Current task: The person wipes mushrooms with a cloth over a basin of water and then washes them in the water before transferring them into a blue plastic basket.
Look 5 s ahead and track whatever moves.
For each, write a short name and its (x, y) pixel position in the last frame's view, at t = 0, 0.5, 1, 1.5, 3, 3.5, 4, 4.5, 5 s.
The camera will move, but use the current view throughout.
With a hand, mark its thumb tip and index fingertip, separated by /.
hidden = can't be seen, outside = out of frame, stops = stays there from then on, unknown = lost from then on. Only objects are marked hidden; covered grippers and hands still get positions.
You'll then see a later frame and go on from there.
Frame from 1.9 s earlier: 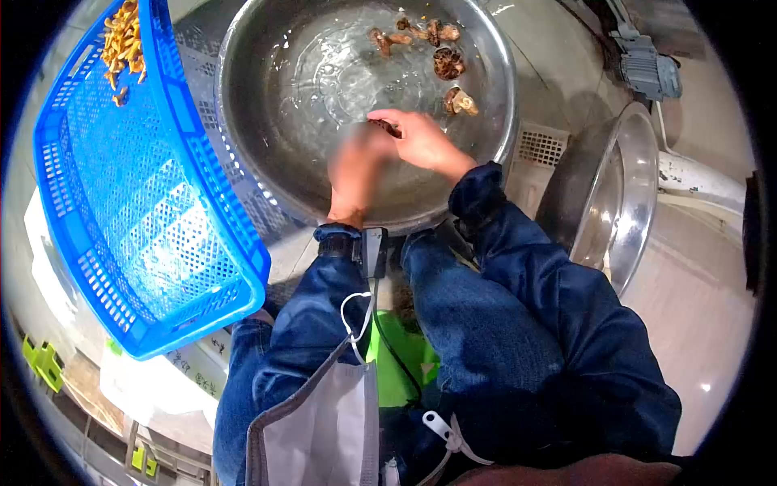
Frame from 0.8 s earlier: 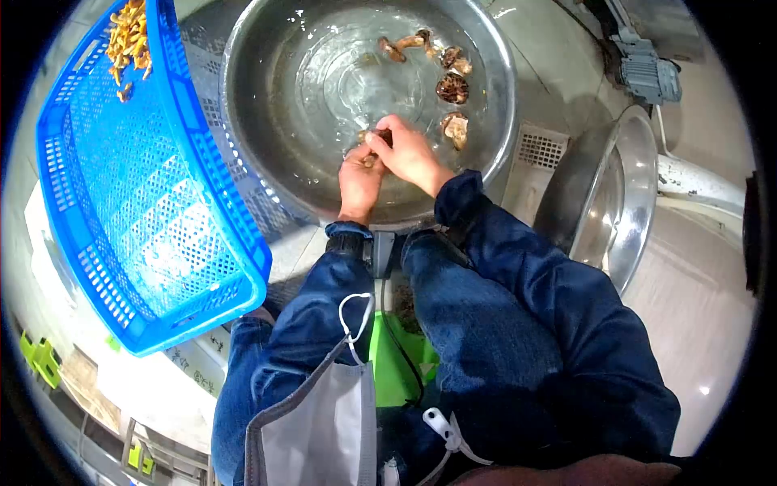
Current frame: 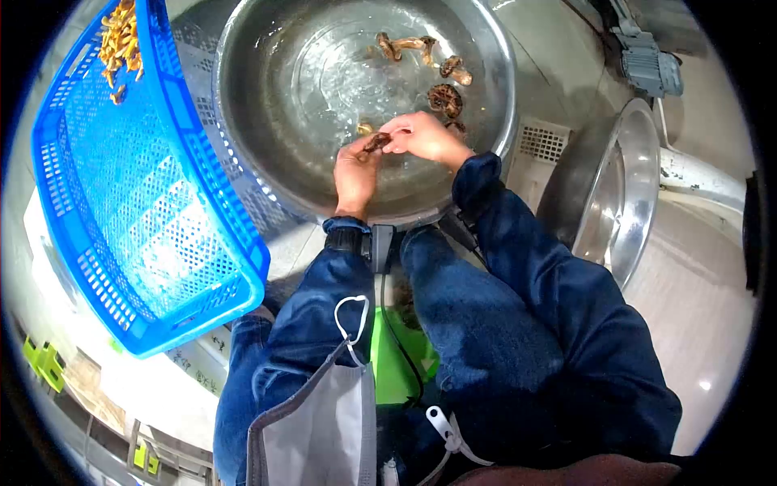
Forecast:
handful of brown mushrooms with pale stems: (376, 143) (373, 145) (374, 150) hidden (374, 147) (373, 150) (378, 156) (369, 154) (366, 163)
left hand: (380, 151)/(380, 137) (378, 150)/(378, 139) (383, 152)/(383, 141) (391, 146)/(386, 133) (372, 142)/(374, 128) (359, 133)/(374, 130) (361, 137)/(377, 139) (353, 134)/(375, 130) (363, 140)/(368, 136)
right hand: (387, 140)/(381, 136) (380, 145)/(379, 137) (381, 137)/(381, 139) (384, 143)/(377, 127) (383, 135)/(376, 119) (382, 126)/(380, 118) (382, 123)/(378, 118) (378, 129)/(366, 121) (375, 131)/(368, 124)

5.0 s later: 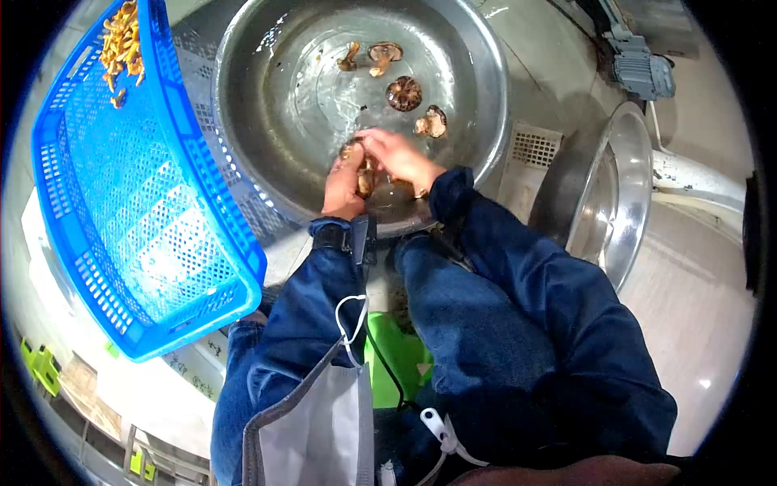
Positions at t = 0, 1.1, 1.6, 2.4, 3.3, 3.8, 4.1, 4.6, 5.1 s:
handful of brown mushrooms with pale stems: (361, 170) (369, 162) (377, 175) (377, 168) (368, 158) (371, 159) (374, 156) (379, 154) (383, 156)
left hand: (358, 147)/(362, 144) (344, 133)/(369, 131) (376, 157)/(377, 151) (348, 133)/(376, 135) (354, 140)/(350, 116) (363, 146)/(371, 134) (373, 147)/(372, 124) (373, 142)/(370, 126) (374, 149)/(372, 138)
right hand: (370, 138)/(363, 132) (369, 126)/(358, 117) (374, 131)/(378, 140) (376, 144)/(360, 123) (395, 118)/(391, 119) (373, 120)/(370, 109) (371, 130)/(364, 118) stops

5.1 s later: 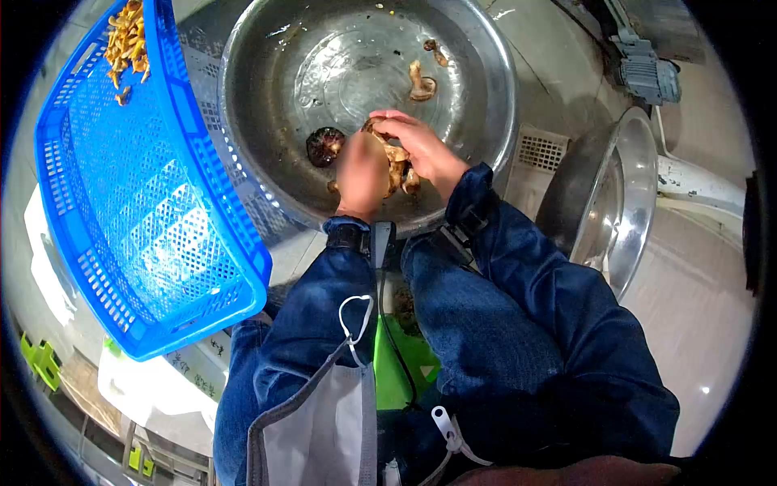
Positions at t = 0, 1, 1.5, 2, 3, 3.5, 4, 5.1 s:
handful of brown mushrooms with pale stems: (391, 158) (384, 163) (383, 145) (380, 121) (138, 98) (138, 90) stops
mushroom with flat tan-brown cap: (420, 84) (420, 84) (420, 84) (420, 84) (420, 84) (420, 84) (408, 149) (350, 149)
left hand: (382, 150)/(379, 139) (351, 138)/(372, 135) (408, 131)/(399, 118) (376, 90)/(370, 94) (136, 90)/(139, 80) (116, 101)/(99, 101) (361, 165)/(352, 159) (340, 144)/(352, 132)
right hand: (378, 131)/(368, 119) (401, 120)/(392, 133) (415, 124)/(404, 119) (425, 95)/(387, 97) (386, 126)/(378, 118) (401, 120)/(396, 110) (394, 132)/(401, 117) (368, 144)/(367, 138)

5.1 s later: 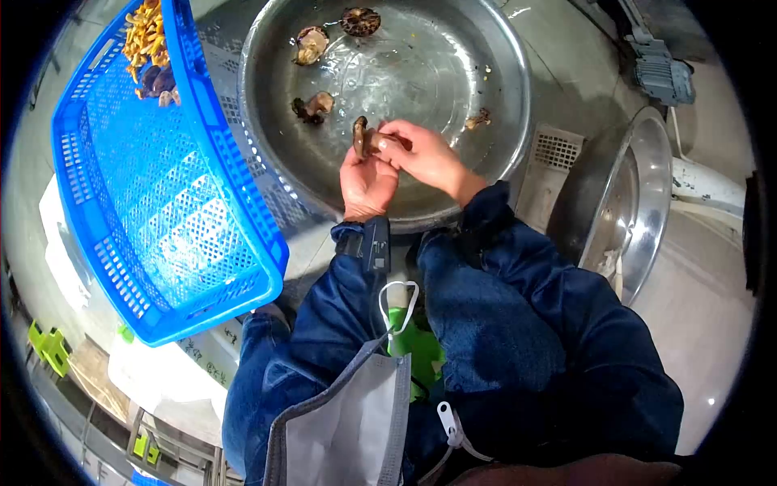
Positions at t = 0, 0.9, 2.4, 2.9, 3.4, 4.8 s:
mushroom with flat tan-brown cap: (365, 139) (394, 138) (398, 145) (395, 146) (397, 145) (412, 156)
left hand: (358, 139)/(369, 127) (369, 141)/(394, 143) (391, 148)/(403, 153) (388, 149)/(395, 145) (391, 145)/(399, 149) (404, 167)/(406, 144)
right hand: (385, 139)/(384, 133) (389, 144)/(383, 135) (392, 152)/(386, 146) (392, 148)/(385, 142) (389, 151)/(384, 141) (413, 152)/(408, 144)

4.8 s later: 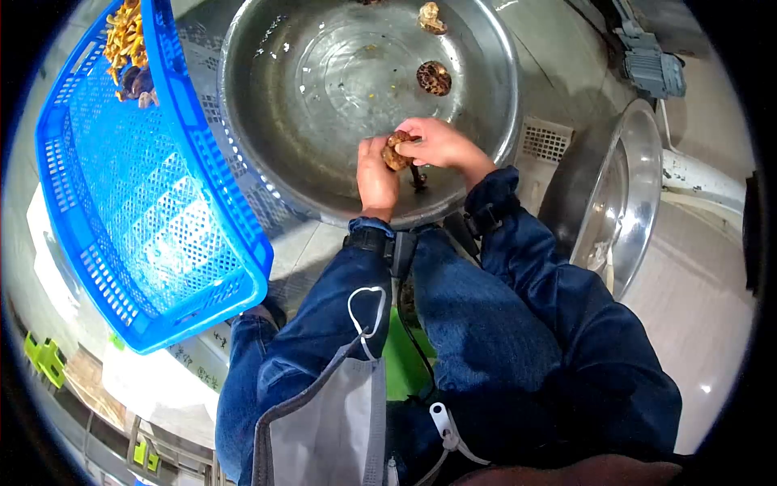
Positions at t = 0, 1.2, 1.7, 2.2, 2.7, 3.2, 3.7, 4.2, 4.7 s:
mushroom with flat tan-brown cap: (397, 151) (382, 155) (385, 149) (384, 145) (373, 149) (365, 144) (374, 150) stops
left hand: (389, 162)/(391, 138) (380, 164)/(377, 148) (389, 156)/(383, 134) (388, 152)/(381, 132) (373, 161)/(366, 148) (378, 151)/(367, 147) (386, 155)/(374, 138) (391, 156)/(388, 134) (388, 161)/(385, 133)
right hand: (398, 147)/(393, 138) (386, 140)/(383, 136) (383, 124)/(375, 130) (387, 143)/(372, 129) (382, 132)/(380, 128) (368, 156)/(370, 149) (379, 132)/(373, 131) (388, 117)/(383, 122) (384, 139)/(376, 130)

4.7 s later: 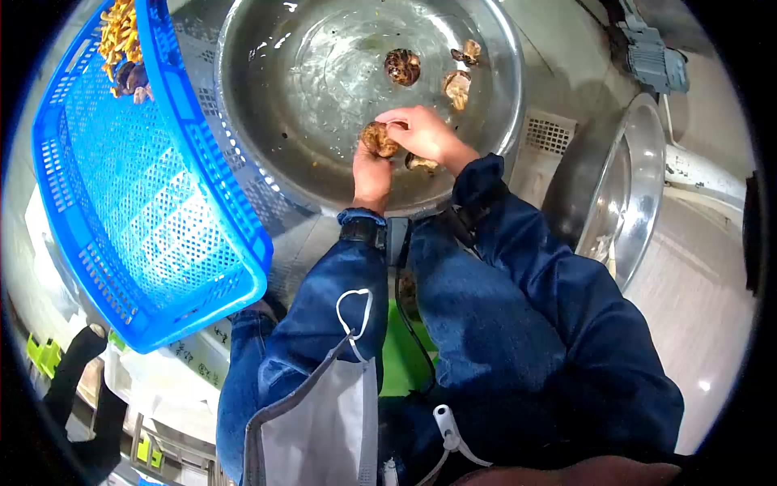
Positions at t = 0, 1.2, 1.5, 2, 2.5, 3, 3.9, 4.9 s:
mushroom with flat tan-brown cap: (380, 139) (396, 143) (379, 142) (401, 145) (379, 130) (384, 133) (373, 130) (388, 157)
small thin mushroom with dark cap: (420, 162) (420, 162) (420, 162) (420, 162) (420, 162) (420, 162) hidden (361, 124)
left hand: (390, 152)/(387, 123) (391, 150)/(396, 132) (382, 150)/(374, 136) (394, 152)/(396, 133) (389, 144)/(386, 134) (401, 143)/(396, 135) (342, 134)/(370, 140) (374, 132)/(373, 126)
right hand: (385, 130)/(378, 120) (396, 117)/(395, 126) (388, 119)/(378, 121) (391, 101)/(374, 120) (389, 130)/(381, 121) (390, 133)/(381, 120) (392, 147)/(390, 139) (383, 118)/(376, 121)

